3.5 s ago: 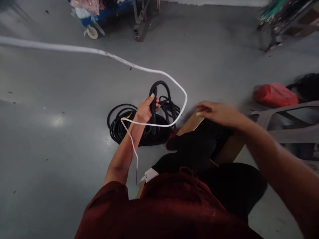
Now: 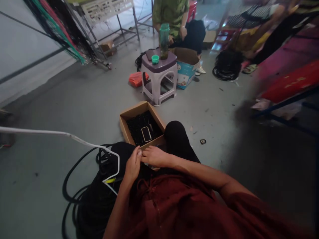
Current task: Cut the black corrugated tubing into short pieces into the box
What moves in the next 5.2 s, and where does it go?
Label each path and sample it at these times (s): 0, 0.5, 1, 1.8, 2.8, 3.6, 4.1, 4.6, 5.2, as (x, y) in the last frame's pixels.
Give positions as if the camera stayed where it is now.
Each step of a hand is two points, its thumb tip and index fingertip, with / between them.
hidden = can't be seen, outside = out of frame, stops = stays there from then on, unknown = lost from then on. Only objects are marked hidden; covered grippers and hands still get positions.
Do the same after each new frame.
coil of black corrugated tubing: (95, 186) (90, 185) (90, 166) (90, 169) hidden (97, 138) (106, 121) (109, 116) (108, 115)
left hand: (140, 152)/(141, 147) (135, 153)/(137, 154) (123, 127)/(123, 129) (105, 163)/(113, 165) unknown
right hand: (143, 161)/(142, 159) (150, 136)/(146, 135) (144, 114)/(144, 112) (138, 121)/(137, 121) (137, 120)/(134, 117) (147, 128)/(147, 130) unknown

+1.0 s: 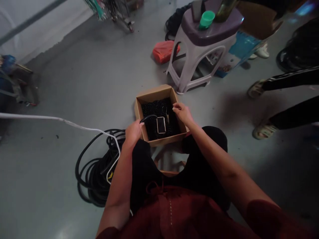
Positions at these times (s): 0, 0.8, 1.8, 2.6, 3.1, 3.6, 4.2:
coil of black corrugated tubing: (100, 169) (100, 167) hidden (110, 132) (123, 112) (126, 103) (125, 102)
left hand: (143, 124)/(142, 125) (120, 199)/(130, 199) unknown
right hand: (173, 110)/(172, 107) (162, 119)/(161, 117) (159, 113)/(156, 109) (166, 122)/(165, 124) unknown

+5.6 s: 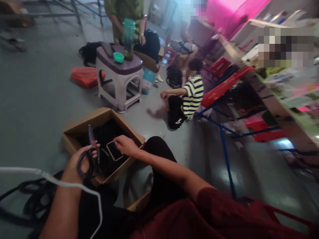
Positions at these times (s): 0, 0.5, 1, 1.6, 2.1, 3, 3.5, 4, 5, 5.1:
coil of black corrugated tubing: hidden (28, 211) (51, 159) (44, 159) (43, 154) (42, 153) (45, 151) (33, 167) outside outside
large black-handled scissors: hidden (84, 144) (80, 130) (74, 129) (66, 132) (67, 132) (68, 131) (67, 132) (96, 144) (97, 141)
smartphone with pale rim: (115, 151) (115, 151) (115, 150) (106, 144) (88, 137) (91, 140) (88, 139) (88, 141) stops
right hand: (117, 145)/(113, 144) (117, 145)/(118, 147) (115, 147)/(116, 148) (107, 141)/(107, 143) (90, 135)/(89, 134) (87, 136)/(87, 136) (88, 135)/(87, 134) (90, 131)/(88, 130) (101, 152)/(100, 146) (102, 150)/(100, 146)

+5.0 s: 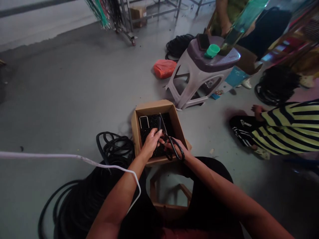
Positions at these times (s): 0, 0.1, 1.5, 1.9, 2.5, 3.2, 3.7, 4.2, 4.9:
coil of black corrugated tubing: (95, 183) (99, 179) (102, 174) (108, 174) (116, 166) (122, 165) stops
large black-handled scissors: (168, 137) (168, 135) (175, 134) (173, 137) (175, 136) (179, 137) stops
left hand: (163, 130)/(162, 131) (165, 129)/(163, 130) (156, 125)/(157, 122) (160, 127)/(161, 124) (165, 130)/(166, 127) (170, 131)/(169, 128) (170, 133)/(169, 133) (172, 130)/(171, 133) (170, 133)/(169, 132)
right hand: (164, 144)/(162, 137) (165, 142)/(162, 136) (173, 138)/(170, 136) (171, 143)/(169, 139) (172, 140)/(170, 137) (179, 143)/(176, 139) (181, 143)/(178, 139) (181, 143)/(178, 138) (178, 143)/(177, 139)

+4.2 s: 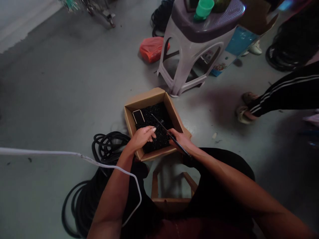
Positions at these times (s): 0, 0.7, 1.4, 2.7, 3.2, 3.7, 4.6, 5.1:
coil of black corrugated tubing: (97, 183) (99, 180) (104, 166) (115, 142) (96, 177) (88, 191) (101, 172) (112, 145)
large black-handled scissors: (168, 134) (169, 136) (172, 136) (183, 121) (180, 118) (168, 124) (164, 130) (168, 129)
left hand: (156, 129)/(157, 132) (156, 131)/(156, 130) (160, 131)/(160, 135) (173, 132)/(169, 128) (162, 134)/(161, 129) (148, 123)/(147, 120) (151, 123)/(151, 120) (155, 123)/(152, 117)
right hand: (170, 141)/(167, 136) (167, 142)/(166, 136) (174, 142)/(172, 140) (173, 127)/(174, 120) (170, 124)/(172, 118) (162, 130)/(164, 126) (159, 138)/(161, 131) (162, 140)/(164, 132)

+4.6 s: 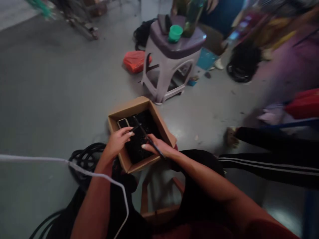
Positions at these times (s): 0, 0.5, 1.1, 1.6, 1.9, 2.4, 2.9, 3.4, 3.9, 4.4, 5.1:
coil of black corrugated tubing: (77, 193) (92, 159) (94, 149) (97, 149) (97, 149) (97, 149) (66, 210) (67, 210) (65, 208) (67, 209) (75, 205)
left hand: (134, 132)/(135, 129) (138, 131)/(137, 126) (138, 132)/(137, 127) (140, 130)/(138, 132) (140, 132)/(138, 136) (136, 132)/(138, 138) (135, 137)/(135, 142) (136, 137)/(135, 144) (134, 132)/(139, 135) (134, 136)/(136, 136) (139, 134)/(138, 130)
right hand: (143, 147)/(146, 139) (145, 148)/(148, 139) (148, 144)/(150, 141) (150, 144)/(152, 142) (150, 145)/(152, 142) (150, 143)/(152, 138) (147, 146)/(150, 143) (148, 145)/(152, 144) (149, 144)/(151, 141) stops

